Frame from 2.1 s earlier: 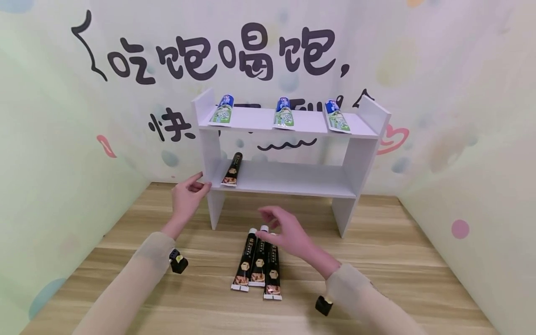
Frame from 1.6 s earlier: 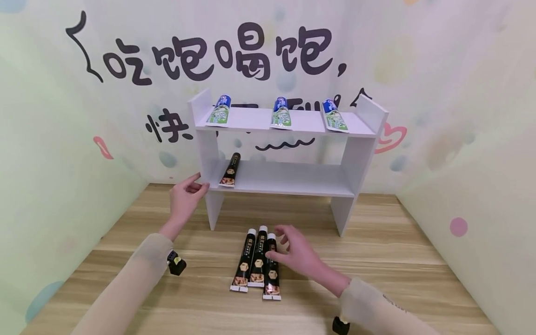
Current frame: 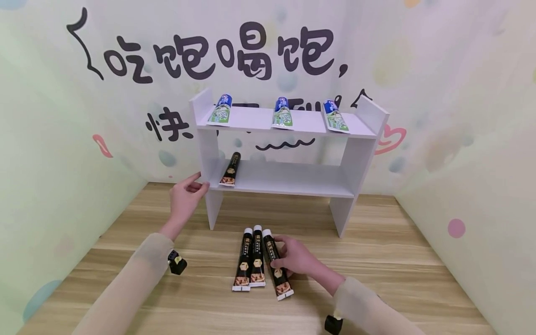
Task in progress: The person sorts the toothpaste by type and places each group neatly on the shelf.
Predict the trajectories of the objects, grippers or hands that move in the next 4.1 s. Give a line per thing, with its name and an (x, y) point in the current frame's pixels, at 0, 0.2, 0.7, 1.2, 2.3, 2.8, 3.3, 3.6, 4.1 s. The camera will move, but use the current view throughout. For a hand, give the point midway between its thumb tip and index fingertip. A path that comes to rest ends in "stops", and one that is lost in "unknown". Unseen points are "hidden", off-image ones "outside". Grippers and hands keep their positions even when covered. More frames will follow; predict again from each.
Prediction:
black toothpaste tube: (276, 264) (277, 260) (278, 255) (275, 241) (266, 192) (262, 174) (264, 162) stops
right hand: (271, 251) (273, 249) (276, 244) (274, 232) (267, 184) (263, 165) (265, 154) stops

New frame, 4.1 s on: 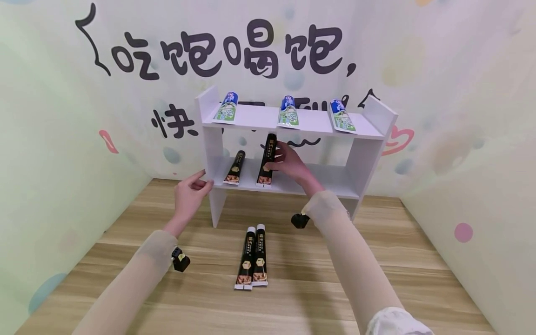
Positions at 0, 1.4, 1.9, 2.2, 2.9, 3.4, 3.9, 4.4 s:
black toothpaste tube: (268, 159) (267, 169) stops
right hand: (269, 153) (263, 165) (263, 169) (264, 169) (264, 169) (265, 167) (271, 167) (270, 191)

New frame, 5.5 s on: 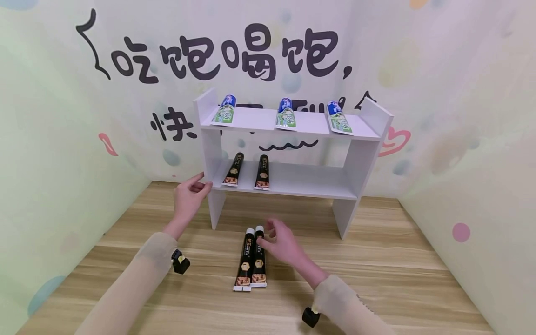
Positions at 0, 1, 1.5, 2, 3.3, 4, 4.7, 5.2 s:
black toothpaste tube: (259, 257) (259, 256) (266, 258) (268, 260) (275, 229) (284, 191) (292, 169) (297, 165)
right hand: (260, 230) (257, 244) (262, 248) (265, 253) (272, 221) (283, 185) (291, 162) (297, 159)

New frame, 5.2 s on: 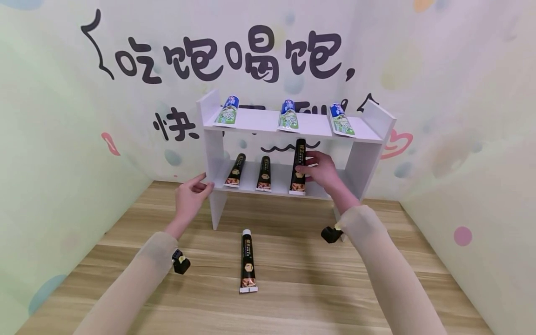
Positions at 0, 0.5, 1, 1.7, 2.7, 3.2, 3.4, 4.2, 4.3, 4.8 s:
right hand: (299, 161) (302, 164) (297, 169) (298, 172) (298, 176) (299, 176) (300, 174) (284, 181) (280, 184) (268, 201)

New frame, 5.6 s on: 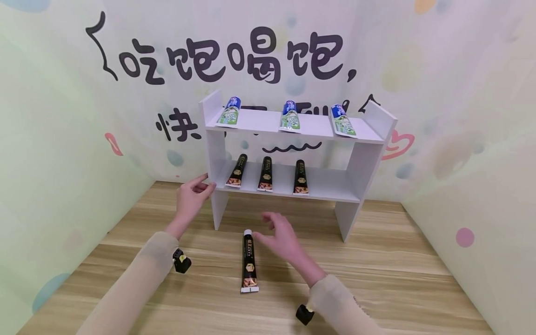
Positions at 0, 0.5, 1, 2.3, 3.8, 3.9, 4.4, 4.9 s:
black toothpaste tube: (249, 262) (249, 262) (249, 261) (251, 261) (270, 233) (271, 231) (275, 220) (287, 201)
right hand: (256, 224) (250, 235) (247, 243) (244, 251) (264, 221) (265, 220) (270, 208) (283, 190)

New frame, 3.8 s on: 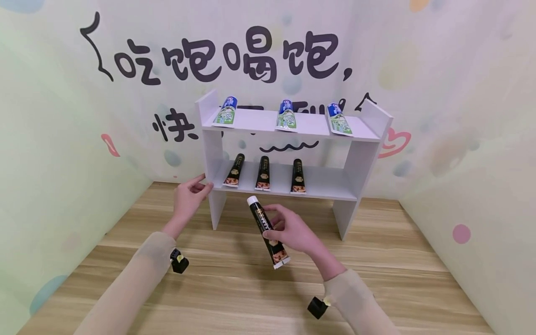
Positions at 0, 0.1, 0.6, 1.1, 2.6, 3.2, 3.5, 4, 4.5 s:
black toothpaste tube: (267, 233) (268, 231) (272, 220) (284, 200) (325, 169) (329, 173) (329, 177) (326, 184) (328, 183)
right hand: (262, 221) (263, 219) (267, 207) (281, 189) (325, 160) (324, 164) (323, 171) (324, 178) (325, 182)

